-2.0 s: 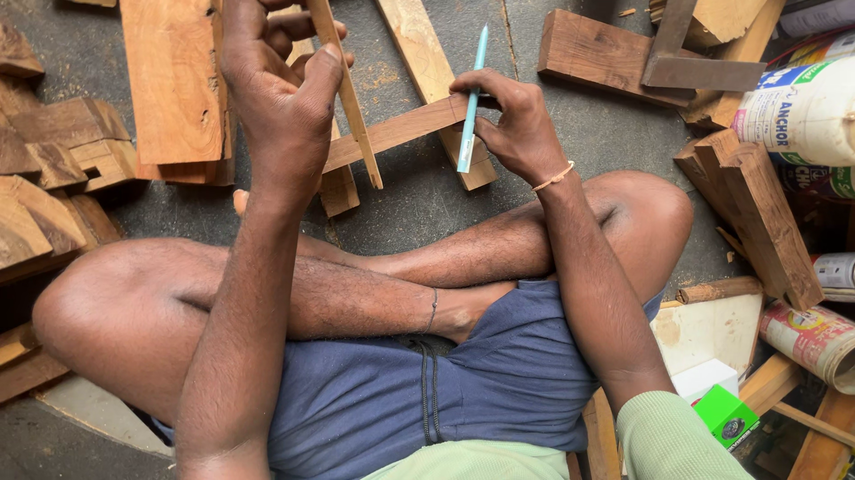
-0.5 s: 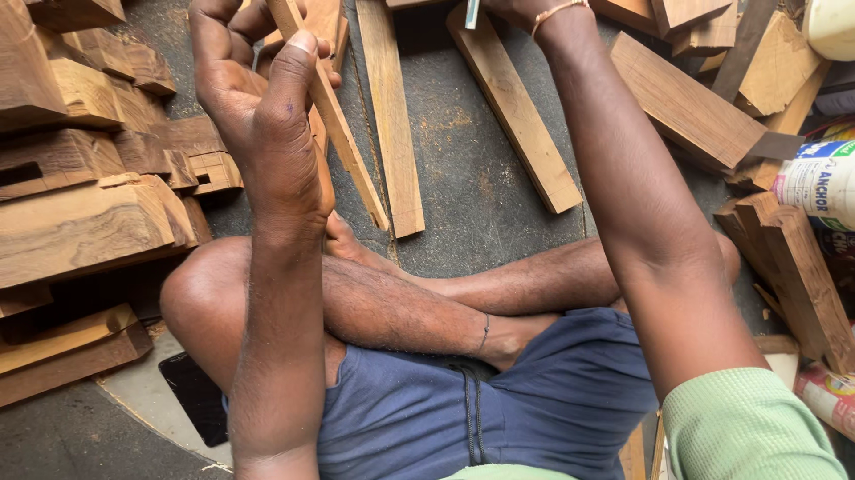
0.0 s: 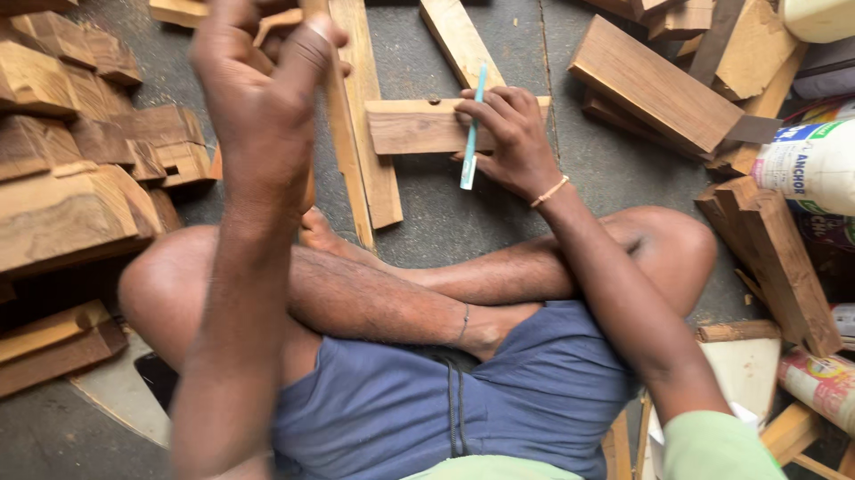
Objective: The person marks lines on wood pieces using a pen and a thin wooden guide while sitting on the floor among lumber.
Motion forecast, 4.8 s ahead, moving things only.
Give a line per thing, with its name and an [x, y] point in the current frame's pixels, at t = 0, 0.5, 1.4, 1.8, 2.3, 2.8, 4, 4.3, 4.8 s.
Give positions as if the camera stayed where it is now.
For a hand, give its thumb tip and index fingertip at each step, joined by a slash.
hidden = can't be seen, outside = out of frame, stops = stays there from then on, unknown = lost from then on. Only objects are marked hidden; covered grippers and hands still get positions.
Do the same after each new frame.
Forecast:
light blue pen: [474, 127] [536, 106] [483, 111] [446, 116] [443, 117] [441, 120] [440, 138] [459, 159] [443, 150]
thin wooden guide strip: [342, 120] [393, 127] [392, 120] [388, 122] [389, 124] [391, 125] [398, 130] stops
left hand: [333, 37]/[317, 6] [401, 114]/[401, 66] [385, 150]/[390, 65] [388, 161]/[389, 65] [391, 159]/[391, 65] [393, 157]/[390, 64] [401, 159]/[396, 75] stops
right hand: [459, 160]/[464, 110] [493, 153]/[527, 78] [472, 91]/[441, 85] [423, 102]/[419, 90] [419, 105]/[417, 96] [419, 106]/[416, 101] [418, 123]/[418, 122] [431, 146]/[426, 144] [423, 143]/[416, 132]

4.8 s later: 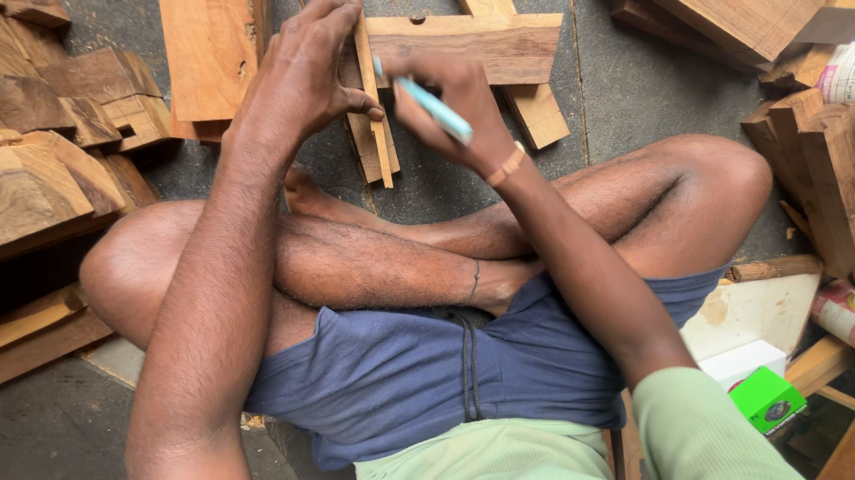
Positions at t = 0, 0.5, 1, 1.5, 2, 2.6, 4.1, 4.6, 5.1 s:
light blue pen: [423, 101] [592, 60] [583, 38] [594, 27] [583, 24] [611, 30] [591, 36] [591, 36] [620, 34]
thin wooden guide strip: [370, 77] [394, 65] [519, 59] [530, 54] [530, 52] [529, 53] stops
brown wood block with small notch: [457, 51] [468, 47] [454, 34] [446, 28] stops
left hand: [375, 115]/[353, 0] [395, 122]/outside [499, 122]/outside [507, 122]/outside [511, 119]/outside [508, 123]/outside [504, 115]/outside [508, 115]/outside [506, 111]/outside
right hand: [397, 95]/[388, 80] [546, 91]/outside [538, 75]/outside [543, 55]/outside [529, 70]/outside [570, 16]/outside [571, 22]/outside [575, 22]/outside [599, 19]/outside

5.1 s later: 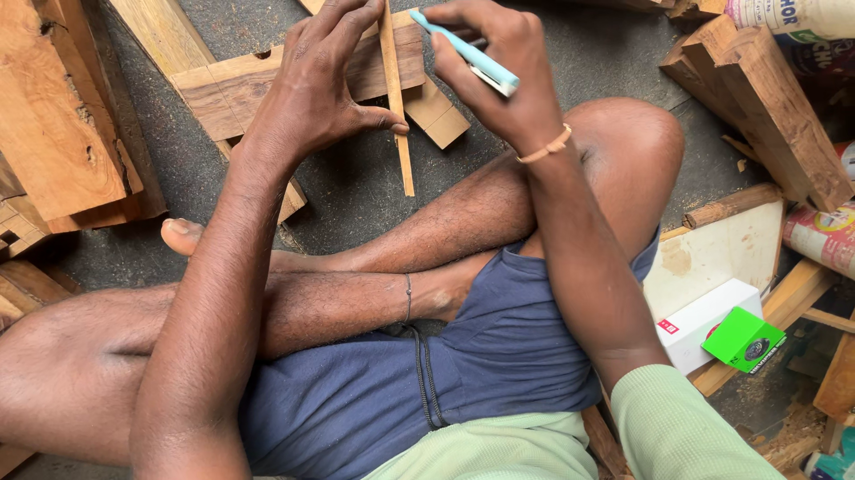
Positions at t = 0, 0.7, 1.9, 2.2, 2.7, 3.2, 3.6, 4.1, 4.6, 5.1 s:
light blue pen: [465, 52] [455, 81] [448, 143] [464, 88] [373, 69] outside outside outside outside [457, 43]
thin wooden guide strip: [394, 83] [392, 86] [395, 80] [373, 73] [153, 113] [155, 83] [175, 103] [159, 112] [133, 87] [207, 109]
brown wood block with small notch: [298, 76] [298, 76] [298, 76] [298, 76] [326, 106] outside outside outside stops
brown wood block with pale edge: hidden hidden hidden hidden hidden outside outside outside outside [323, 110]
left hand: [397, 139]/[374, 5] [398, 138]/[373, 9] [403, 136]/[375, 1] [381, 64]/outside [145, 78]/[85, 14] [153, 71]/[99, 21] [135, 69]/[81, 20] [93, 68]/[63, 31] [96, 63]/[66, 24] [211, 129]/[161, 73]
right hand: [436, 44]/[427, 18] [434, 86]/[420, 67] [435, 154]/[421, 144] [455, 123]/[449, 110] [384, 129]/[363, 50] [483, 54]/outside [532, 3]/outside outside outside [423, 66]/[424, 43]

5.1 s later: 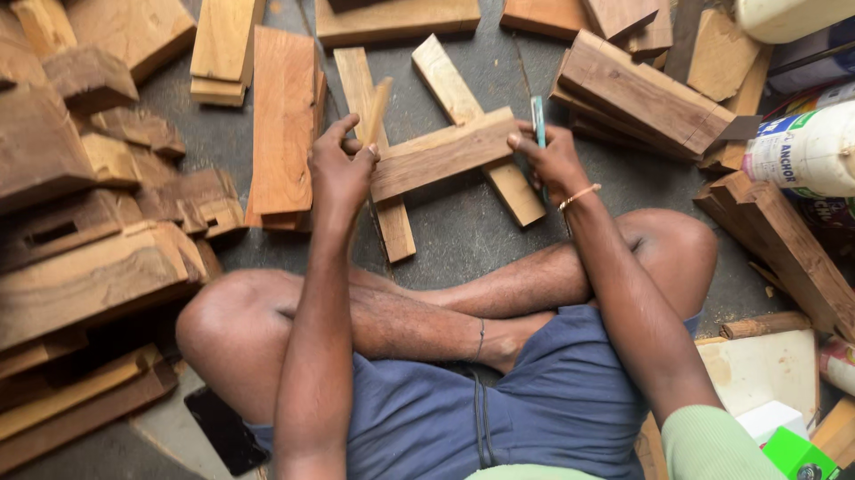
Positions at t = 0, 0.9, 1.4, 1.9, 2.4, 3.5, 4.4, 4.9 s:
light blue pen: [538, 131] [578, 142] [435, 156] [420, 162] [417, 162] [413, 169] [412, 165] [477, 194]
thin wooden guide strip: [371, 140] [379, 169] [370, 165] [376, 169] [375, 172] stops
left hand: [371, 151]/[351, 114] [375, 230]/[380, 147] [385, 224]/[369, 149] [387, 224]/[365, 133] [386, 223]/[362, 133] [387, 222]/[365, 132] [388, 221]/[366, 136] [390, 226]/[371, 137]
right hand: [513, 141]/[513, 130] [597, 118]/[533, 125] [408, 148]/[401, 139] [395, 157]/[390, 149] [392, 159]/[387, 150] [388, 163]/[385, 155] [389, 158]/[383, 147] [446, 204]/[435, 192]

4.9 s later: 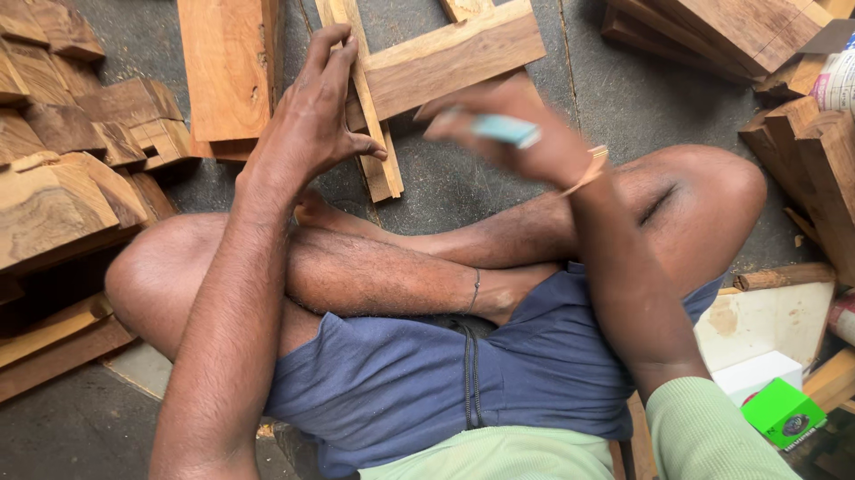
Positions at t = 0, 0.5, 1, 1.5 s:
light blue pen: [492, 127] [526, 80] [590, 69] [584, 61]
thin wooden guide strip: [366, 99] [428, 83] [464, 81] [468, 81]
brown wood block with pale edge: [448, 60] [408, 94] [400, 98] [400, 98]
left hand: [383, 161]/[355, 40] [435, 150]/[415, 24] [473, 151]/[460, 31] [472, 154]/[466, 33]
right hand: [451, 139]/[439, 120] [485, 101]/[497, 48] [546, 57]/[538, 32] [567, 30]/[554, 20]

